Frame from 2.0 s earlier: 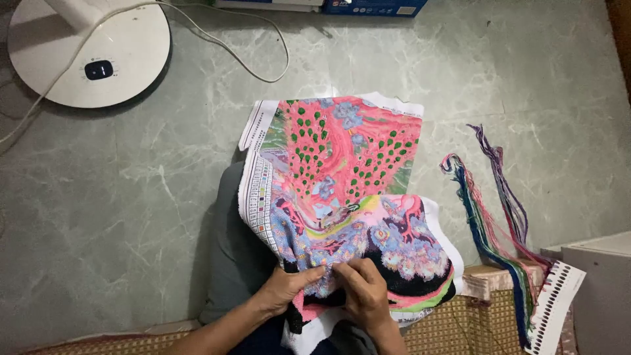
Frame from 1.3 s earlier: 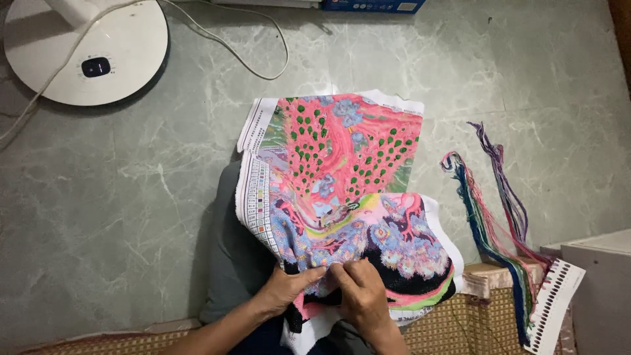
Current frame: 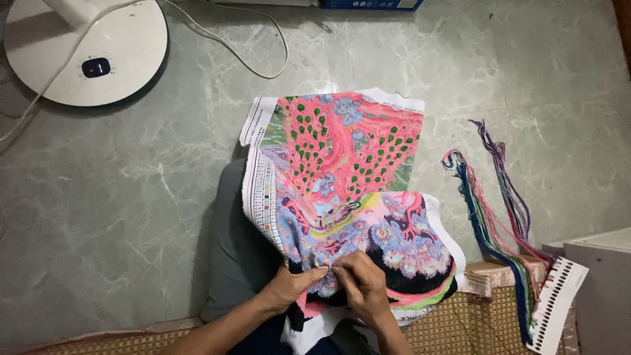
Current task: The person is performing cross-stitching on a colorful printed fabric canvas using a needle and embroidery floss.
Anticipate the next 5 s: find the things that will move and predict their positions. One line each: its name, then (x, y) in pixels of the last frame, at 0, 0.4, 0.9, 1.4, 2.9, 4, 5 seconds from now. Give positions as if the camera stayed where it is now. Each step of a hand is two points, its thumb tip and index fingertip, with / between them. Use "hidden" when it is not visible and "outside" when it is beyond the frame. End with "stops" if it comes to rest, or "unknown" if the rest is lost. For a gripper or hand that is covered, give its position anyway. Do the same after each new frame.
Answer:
needle with pale embroidery floss: (329, 266) (326, 264) (325, 275) (324, 280) (326, 266) stops
left hand: (322, 273)/(329, 258) (324, 279)/(325, 251) (314, 276)/(319, 252) (317, 271)/(322, 248) (319, 274)/(320, 255) (316, 266)/(321, 247) (316, 268)/(320, 269)
right hand: (334, 270)/(333, 268) (326, 276)/(327, 265) (315, 299)/(318, 304) (323, 307)/(317, 309) (333, 279)/(329, 264) (331, 271)/(330, 263) (329, 275)/(330, 269)

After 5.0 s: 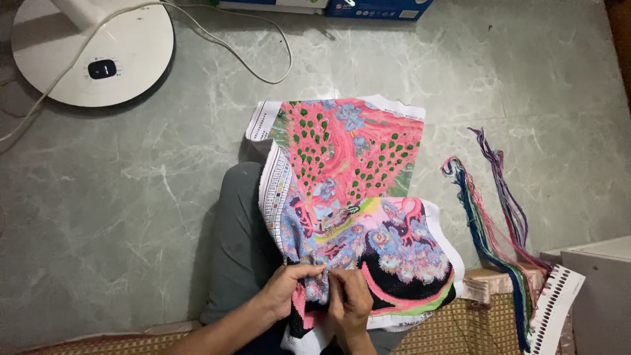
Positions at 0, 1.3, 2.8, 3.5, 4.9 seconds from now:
needle with pale embroidery floss: (326, 269) (325, 263) (339, 263) (335, 260) (340, 252)
left hand: (317, 270)/(321, 271) (320, 280)/(322, 256) (320, 271)/(326, 260) (319, 269)/(324, 251) (320, 272)/(324, 254)
right hand: (331, 277)/(332, 271) (328, 270)/(326, 268) (353, 258)/(350, 260) (341, 263)/(337, 261) (347, 248)/(348, 246)

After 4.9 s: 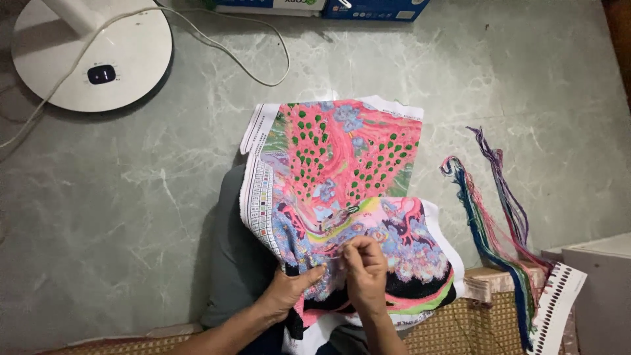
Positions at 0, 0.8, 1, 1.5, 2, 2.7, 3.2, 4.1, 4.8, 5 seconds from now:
needle with pale embroidery floss: (339, 253) (360, 250) (357, 256) (331, 268) (329, 266) (328, 265) (329, 266) (320, 274) (345, 280) (335, 270)
right hand: (346, 249)/(347, 247) (372, 243)/(372, 242) (369, 253)/(370, 251) (341, 276)/(334, 264) (339, 276)/(331, 263) (341, 275)/(330, 264) (336, 272)/(333, 266) (316, 283)/(318, 275) (349, 284)/(344, 281) (344, 276)/(338, 265)

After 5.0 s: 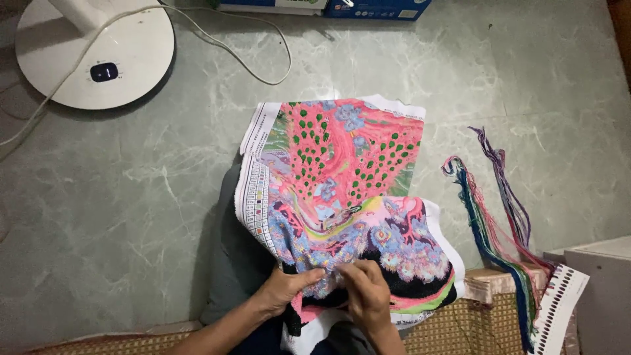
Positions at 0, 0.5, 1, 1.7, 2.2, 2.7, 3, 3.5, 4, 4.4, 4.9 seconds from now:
needle with pale embroidery floss: (335, 269) (330, 269) (326, 268) (330, 265) (327, 265) (328, 268) (330, 269) (334, 266) (338, 262) (327, 270) (323, 278)
right hand: (344, 276)/(338, 264) (338, 275)/(333, 264) (332, 277)/(328, 262) (339, 274)/(331, 260) (335, 268)/(327, 261) (336, 271)/(330, 266) (340, 274)/(332, 266) (341, 264)/(339, 257) (345, 272)/(339, 257) (332, 281)/(331, 267) (324, 282)/(325, 276)

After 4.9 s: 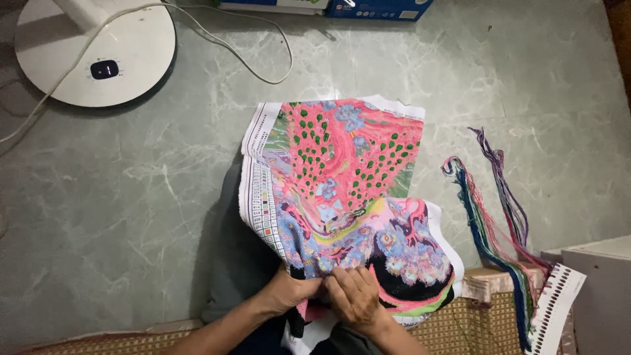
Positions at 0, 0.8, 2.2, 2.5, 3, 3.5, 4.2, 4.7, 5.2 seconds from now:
needle with pale embroidery floss: (325, 277) (325, 284) (332, 267) (332, 267) (332, 266) (335, 269) (328, 267) (326, 285) (338, 276)
right hand: (326, 281)/(328, 275) (304, 317)/(306, 318) (340, 277)/(336, 266) (338, 278)/(333, 264) (339, 275)/(334, 269) (343, 273)/(342, 274) (324, 278)/(326, 267) (308, 314)/(311, 321) (343, 280)/(340, 271)

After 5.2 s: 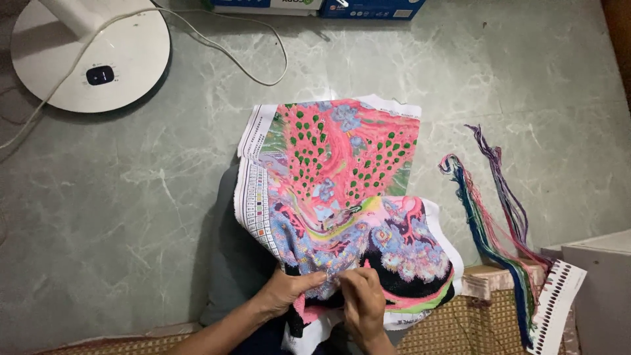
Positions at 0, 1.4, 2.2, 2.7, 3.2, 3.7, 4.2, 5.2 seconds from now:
needle with pale embroidery floss: (336, 277) (330, 269) (330, 269) (326, 271) (324, 282) (329, 284) (318, 292) (320, 295)
left hand: (320, 279)/(325, 257) (320, 272)/(327, 256) (322, 274)/(328, 266) (327, 287)/(329, 258) (320, 282)/(324, 258) (321, 286)/(325, 260) (321, 287)/(326, 258) (303, 282)/(307, 284)
right hand: (341, 282)/(338, 273) (339, 276)/(334, 271) (338, 278)/(332, 270) (326, 280)/(327, 267) (305, 300)/(311, 306) (328, 288)/(328, 287) (303, 312)/(300, 306) (314, 328)/(313, 314)

